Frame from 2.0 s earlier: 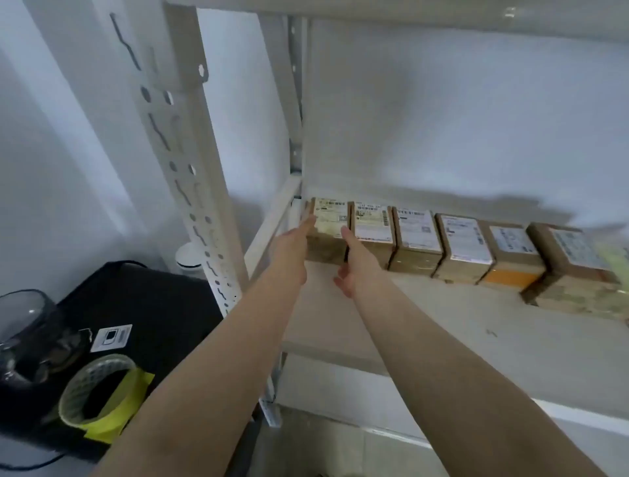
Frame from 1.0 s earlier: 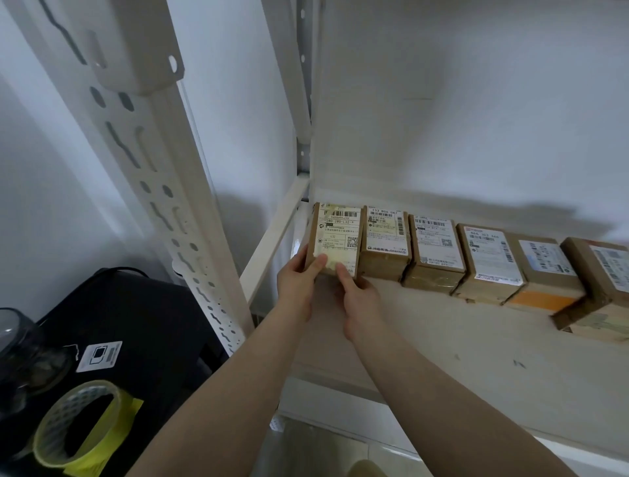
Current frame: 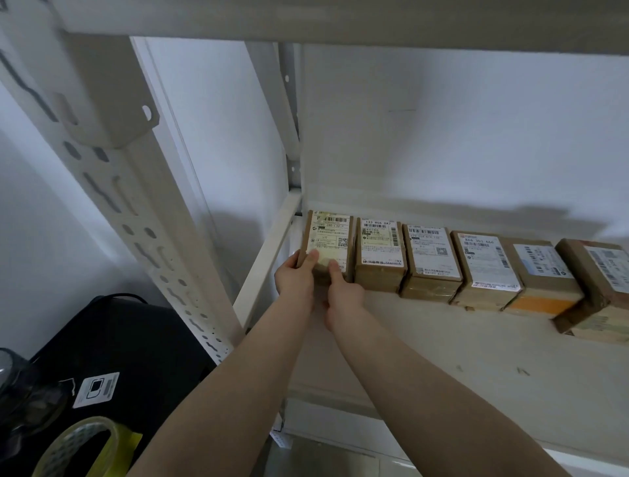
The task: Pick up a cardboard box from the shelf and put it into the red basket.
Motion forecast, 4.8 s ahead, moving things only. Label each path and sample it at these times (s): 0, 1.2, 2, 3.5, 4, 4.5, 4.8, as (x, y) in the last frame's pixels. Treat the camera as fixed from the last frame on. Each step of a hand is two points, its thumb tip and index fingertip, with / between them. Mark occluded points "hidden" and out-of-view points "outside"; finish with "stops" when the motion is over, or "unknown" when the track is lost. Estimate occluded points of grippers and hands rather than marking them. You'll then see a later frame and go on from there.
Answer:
small cardboard box with white and yellow label: (380, 253) (379, 250) (378, 253) (377, 252) (369, 249) stops
left hand: (317, 254)/(311, 251) (360, 241)/(345, 277) (374, 275)/(362, 277) (360, 263)/(359, 278) (338, 248)/(338, 268) (342, 251)/(339, 267) (377, 267)/(370, 294)
right hand: (330, 263)/(330, 275) (381, 250)/(372, 275) (379, 283)/(377, 290) (380, 258)/(383, 282) (380, 255)/(386, 269) (380, 251)/(377, 270) (410, 279)/(394, 294)

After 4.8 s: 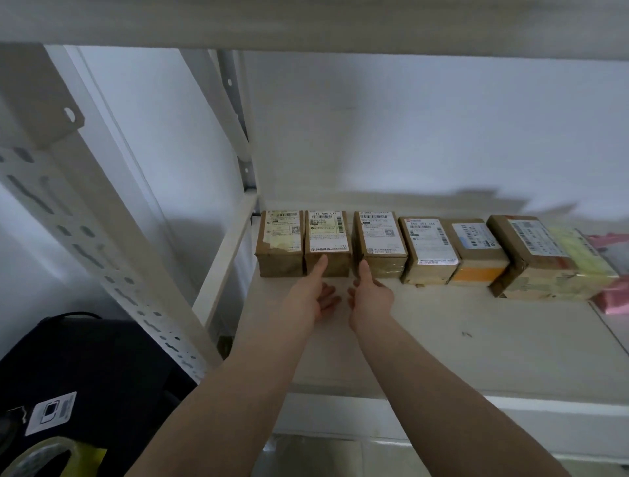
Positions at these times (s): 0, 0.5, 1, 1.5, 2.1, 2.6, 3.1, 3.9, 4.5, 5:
small cardboard box with white QR-code label: (380, 242) (381, 237) (378, 236) (382, 242) (380, 245) (399, 286) outside outside hidden hidden
left hand: (332, 256)/(329, 283) (381, 232)/(374, 263) (381, 252)/(357, 277) (377, 266)/(365, 263) (375, 273)/(367, 269) (389, 306)/(368, 305) outside outside unknown
right hand: (363, 264)/(351, 279) (386, 242)/(385, 264) (388, 257)/(381, 276) (384, 271)/(378, 275) (390, 268)/(379, 273) (421, 315)/(407, 310) outside unknown

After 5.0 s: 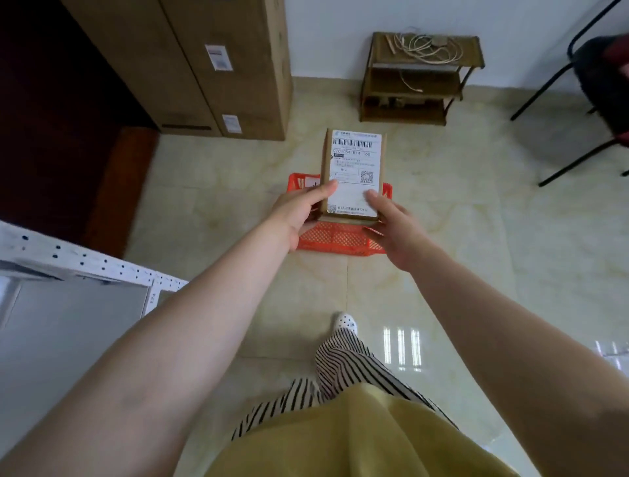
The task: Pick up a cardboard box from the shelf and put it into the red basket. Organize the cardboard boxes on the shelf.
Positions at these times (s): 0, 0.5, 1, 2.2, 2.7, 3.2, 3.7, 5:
small cardboard box with white QR-code label: (353, 174) (322, 107) (315, 184) (309, 208) hidden hidden hidden hidden
left hand: (338, 186)/(337, 192) (312, 113)/(313, 118) (308, 183)/(307, 189) (308, 212)/(301, 219) (241, 172)/(243, 163) (79, 300)/(64, 290) outside unknown
right hand: (365, 197)/(358, 199) (330, 120)/(333, 124) (318, 190)/(318, 190) (316, 211)/(322, 217) (275, 149)/(271, 151) (108, 234)/(99, 235) outside unknown

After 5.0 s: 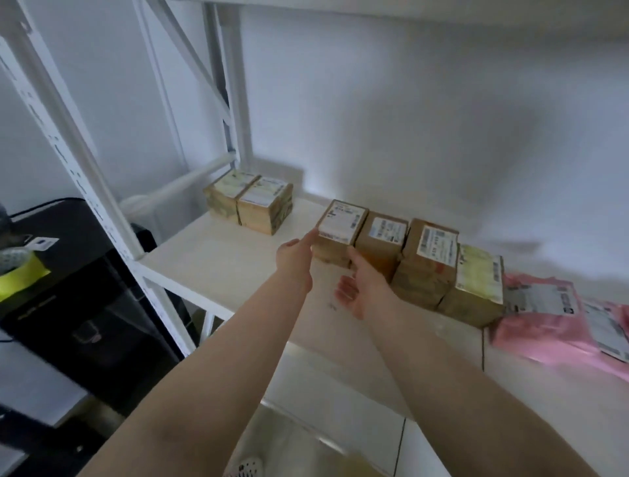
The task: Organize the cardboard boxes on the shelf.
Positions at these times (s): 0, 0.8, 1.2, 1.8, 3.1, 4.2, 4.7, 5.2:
small cardboard box with red-logo white label: (339, 231) (327, 218) (315, 206) (308, 199) (299, 213) stops
small cardboard box with orange tape: (382, 242) (382, 242) (382, 242) (382, 242) (382, 242) (379, 236) (378, 236) (360, 199)
left hand: (321, 229)/(314, 242) (304, 224)/(309, 223) (286, 217)/(291, 211) (279, 201)/(281, 199) (253, 190)/(241, 179) (368, 222)/(363, 225) (365, 228)/(366, 235) (337, 198)/(345, 191)
right hand: (342, 243)/(346, 265) (316, 230)/(317, 240) (304, 221)/(318, 229) (304, 212)/(314, 218) (301, 211)/(308, 224) (373, 237)/(363, 259) (368, 238)/(366, 259) (361, 212)/(371, 228)

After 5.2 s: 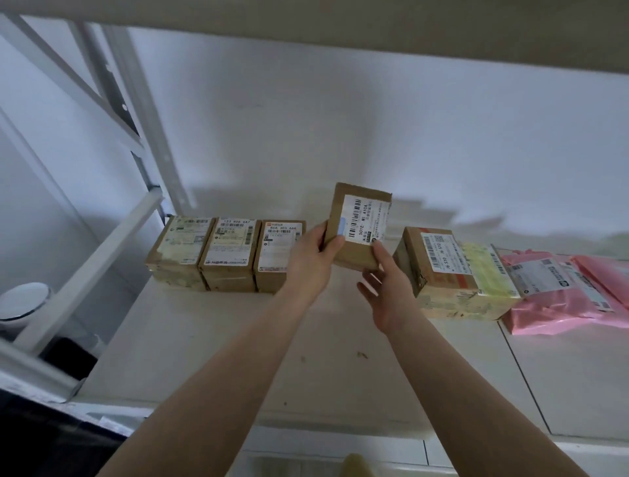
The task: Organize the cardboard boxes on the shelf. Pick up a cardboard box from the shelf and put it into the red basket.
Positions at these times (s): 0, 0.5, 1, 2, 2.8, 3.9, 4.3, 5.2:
small cardboard box with orange tape: (358, 225) (335, 233) (330, 232) (335, 252) (343, 249) stops
larger cardboard box with red tape stripe: (438, 270) (438, 270) (438, 270) (438, 270) (438, 270) (421, 255) (433, 263) (453, 277)
left hand: (341, 235)/(343, 222) (312, 213)/(325, 200) (309, 208)/(313, 200) (300, 246)/(276, 226) (363, 237)/(346, 217) (417, 266)/(409, 260) (414, 270)/(422, 262) (424, 259)/(428, 258)
right hand: (370, 245)/(373, 253) (359, 239)/(352, 241) (349, 242)/(347, 242) (349, 237)/(347, 246) (383, 272)/(375, 290) (437, 278)/(424, 293) (464, 251)/(434, 264) (483, 292)/(467, 276)

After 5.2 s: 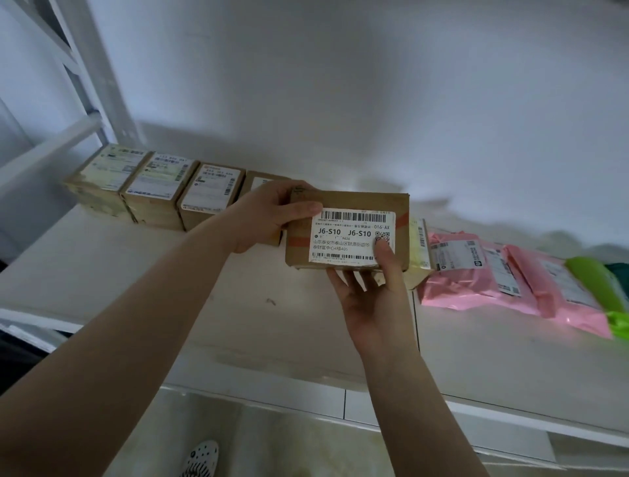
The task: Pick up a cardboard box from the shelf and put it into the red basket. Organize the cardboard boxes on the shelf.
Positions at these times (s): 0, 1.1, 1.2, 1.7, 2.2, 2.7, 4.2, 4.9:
larger cardboard box with red tape stripe: (348, 230) outside outside outside outside outside outside hidden
left hand: (320, 208)/(325, 207) outside outside outside unknown
right hand: (367, 246)/(369, 235) outside outside outside unknown

